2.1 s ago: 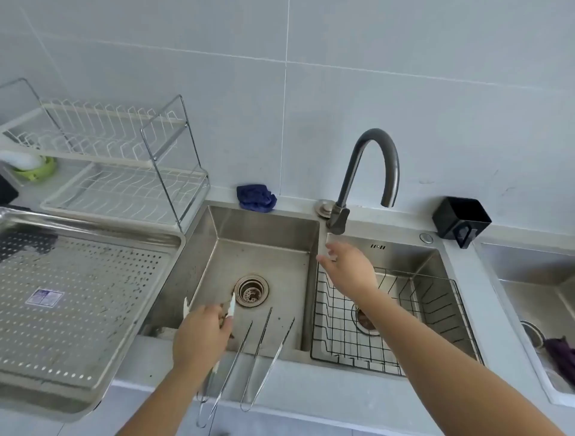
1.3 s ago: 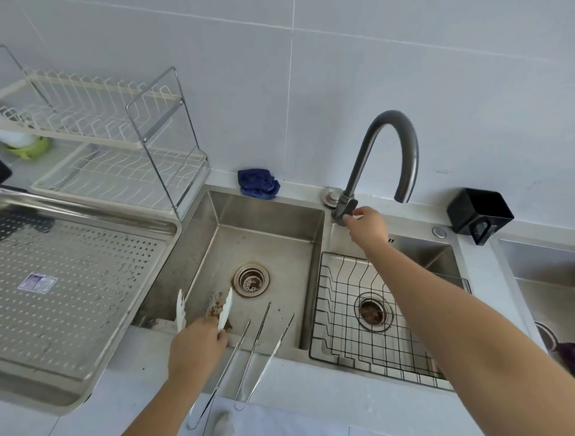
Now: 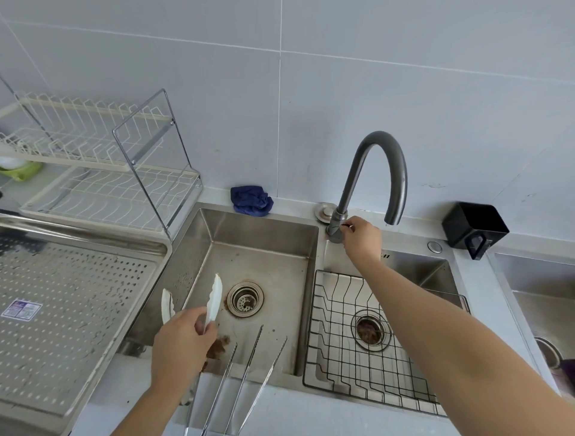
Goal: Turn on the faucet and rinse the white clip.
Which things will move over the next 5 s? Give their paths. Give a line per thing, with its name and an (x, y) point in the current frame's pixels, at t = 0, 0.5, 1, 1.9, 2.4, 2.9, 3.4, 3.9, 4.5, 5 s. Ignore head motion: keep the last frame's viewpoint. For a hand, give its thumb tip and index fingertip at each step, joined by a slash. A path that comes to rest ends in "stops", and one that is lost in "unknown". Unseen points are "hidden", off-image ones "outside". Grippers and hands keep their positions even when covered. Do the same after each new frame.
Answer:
white tongs: (196, 319) (202, 311) (239, 295) (320, 281) (331, 288) (326, 283) (331, 271) (327, 270) (327, 259) (332, 262)
left hand: (210, 329)/(200, 340) (218, 320)/(208, 330) (251, 293)/(250, 281) (331, 295)/(327, 290) (322, 309)/(331, 308) (318, 301)/(322, 305) (327, 281)/(324, 284) (319, 277)/(319, 282) (317, 271)/(318, 274) (326, 272)/(321, 279)
right hand: (348, 228)/(342, 227) (348, 227)/(342, 227) (345, 250)/(346, 248) (334, 279)/(331, 269) (363, 267)/(357, 266) (349, 272)/(342, 263) (346, 273)/(353, 259) (347, 270)/(345, 262) (333, 265)/(336, 265) (338, 266)/(337, 269)

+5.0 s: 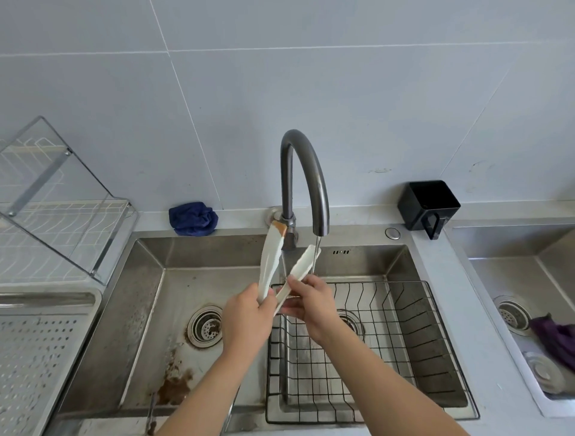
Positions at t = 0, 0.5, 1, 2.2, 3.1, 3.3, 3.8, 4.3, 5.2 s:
white tongs: (279, 279) (289, 282) (284, 283) (280, 298) (276, 287) (281, 284) (273, 275) (281, 285) (300, 298)
left hand: (272, 293)/(268, 302) (283, 297)/(281, 307) (280, 295)/(282, 308) (271, 311)/(282, 315) (268, 285)/(274, 304) (275, 282)/(280, 298) (261, 268)/(270, 276) (268, 281)/(277, 292) (308, 319)/(299, 295)
right hand: (288, 281)/(288, 283) (288, 298)/(290, 293) (286, 297)/(279, 291) (310, 251)/(299, 254) (294, 246)/(290, 246) (305, 246)/(307, 252) (292, 239)/(291, 243) (319, 243)/(307, 255) (320, 259)/(317, 268)

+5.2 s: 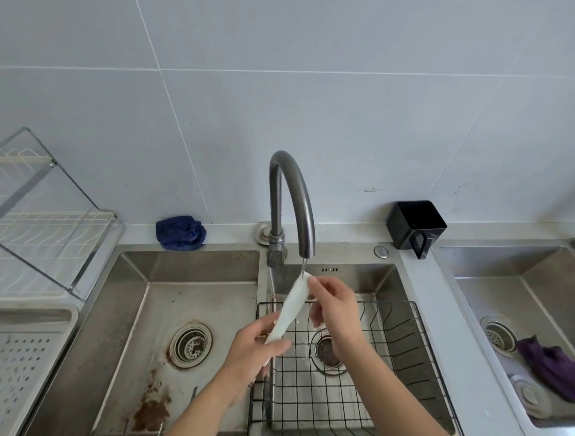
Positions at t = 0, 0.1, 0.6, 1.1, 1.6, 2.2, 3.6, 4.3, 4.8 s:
white tongs: (286, 319) (284, 321) (272, 322) (266, 319) (260, 316) (264, 313) (273, 298) (273, 306) (278, 324)
left hand: (293, 341)/(285, 315) (284, 351)/(282, 327) (266, 342)/(281, 343) (261, 336)/(263, 342) (251, 331)/(253, 335) (255, 325)/(259, 329) (273, 316)/(278, 306) (258, 332)/(267, 327) (266, 331)/(275, 342)
right hand: (307, 279)/(304, 288) (312, 280)/(311, 284) (297, 293)/(295, 288) (295, 296)/(286, 299) (295, 286)/(285, 295) (299, 287)/(289, 290) (293, 290)/(296, 280) (315, 262)/(303, 268) (319, 263)/(291, 287)

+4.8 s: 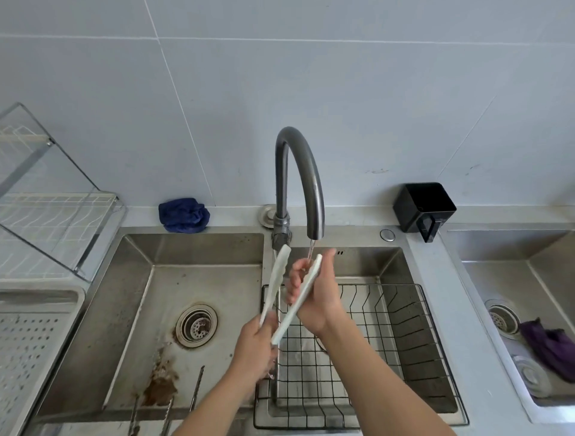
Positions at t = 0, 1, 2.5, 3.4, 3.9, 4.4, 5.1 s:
white tongs: (283, 306) (285, 292) (315, 290) (294, 278) (289, 265) (273, 263) (320, 275)
left hand: (271, 312)/(280, 323) (286, 297)/(283, 307) (301, 265)/(302, 259) (279, 277)/(285, 269) (260, 261)/(262, 264) (230, 254)/(231, 252) (302, 277)/(302, 265)
right hand: (325, 245)/(296, 269) (326, 235)/(314, 249) (310, 271)/(315, 271) (291, 272)/(300, 276) (283, 243)/(297, 246) (297, 284)/(284, 267) (341, 298)/(337, 292)

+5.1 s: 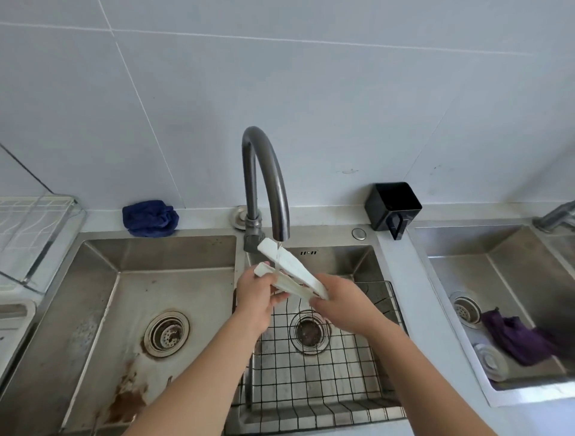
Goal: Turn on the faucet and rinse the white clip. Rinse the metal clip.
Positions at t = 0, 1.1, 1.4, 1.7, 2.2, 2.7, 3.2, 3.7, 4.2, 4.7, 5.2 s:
white tongs: (294, 276) (241, 274) (259, 282) (279, 289) (290, 298) (281, 284) (306, 315) (337, 347) stops
metal tongs: (167, 409) (167, 409) (167, 409) (167, 409) (167, 409) (167, 409) (167, 409) (167, 409) (167, 409) (167, 409) outside
left hand: (276, 279)/(276, 267) (203, 262)/(210, 274) (228, 253)/(237, 267) (259, 267)/(263, 271) (252, 250)/(267, 256) (249, 280)/(263, 278) (283, 349)/(281, 323) (279, 383)/(271, 355) (281, 380)/(272, 351) (238, 392)/(235, 370) outside
right hand: (314, 299)/(310, 292) (256, 258)/(255, 256) (279, 271)/(276, 279) (279, 320)/(287, 283) (300, 328)/(291, 296) (283, 297)/(272, 293) (312, 342)/(316, 319) (338, 369)/(355, 332) (339, 373)/(344, 350) (304, 369)/(309, 349) (301, 372)/(306, 347)

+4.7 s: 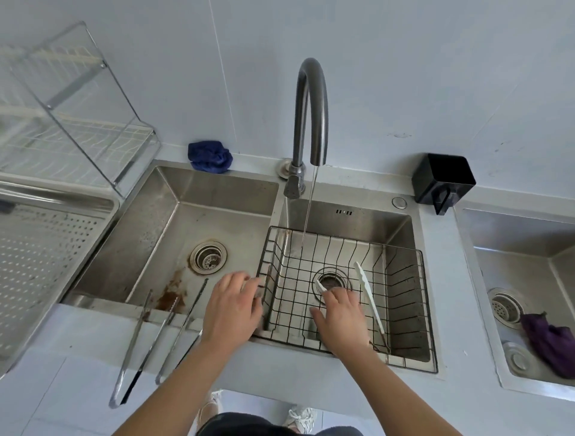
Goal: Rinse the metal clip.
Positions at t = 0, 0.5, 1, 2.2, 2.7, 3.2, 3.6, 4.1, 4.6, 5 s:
metal tongs: (185, 333) (192, 325) (199, 320) (276, 250) (274, 243) (277, 240) (278, 246) (289, 238) stops
left hand: (254, 303)/(256, 285) (208, 341)/(196, 330) (204, 342)/(199, 336) (273, 265)/(279, 265) (267, 261)/(275, 259) (273, 255)/(275, 263) (280, 243)/(287, 255) (289, 238)/(293, 256) (285, 229)/(292, 251) (286, 230)/(295, 247)
right hand: (315, 304)/(323, 292) (312, 307)/(321, 289) (314, 306)/(323, 289) (290, 237)/(287, 246) (293, 219)/(285, 221) (301, 209)/(292, 220) (296, 204)/(292, 205) (313, 193)/(301, 208) (302, 198)/(298, 200) (300, 203)/(293, 203)

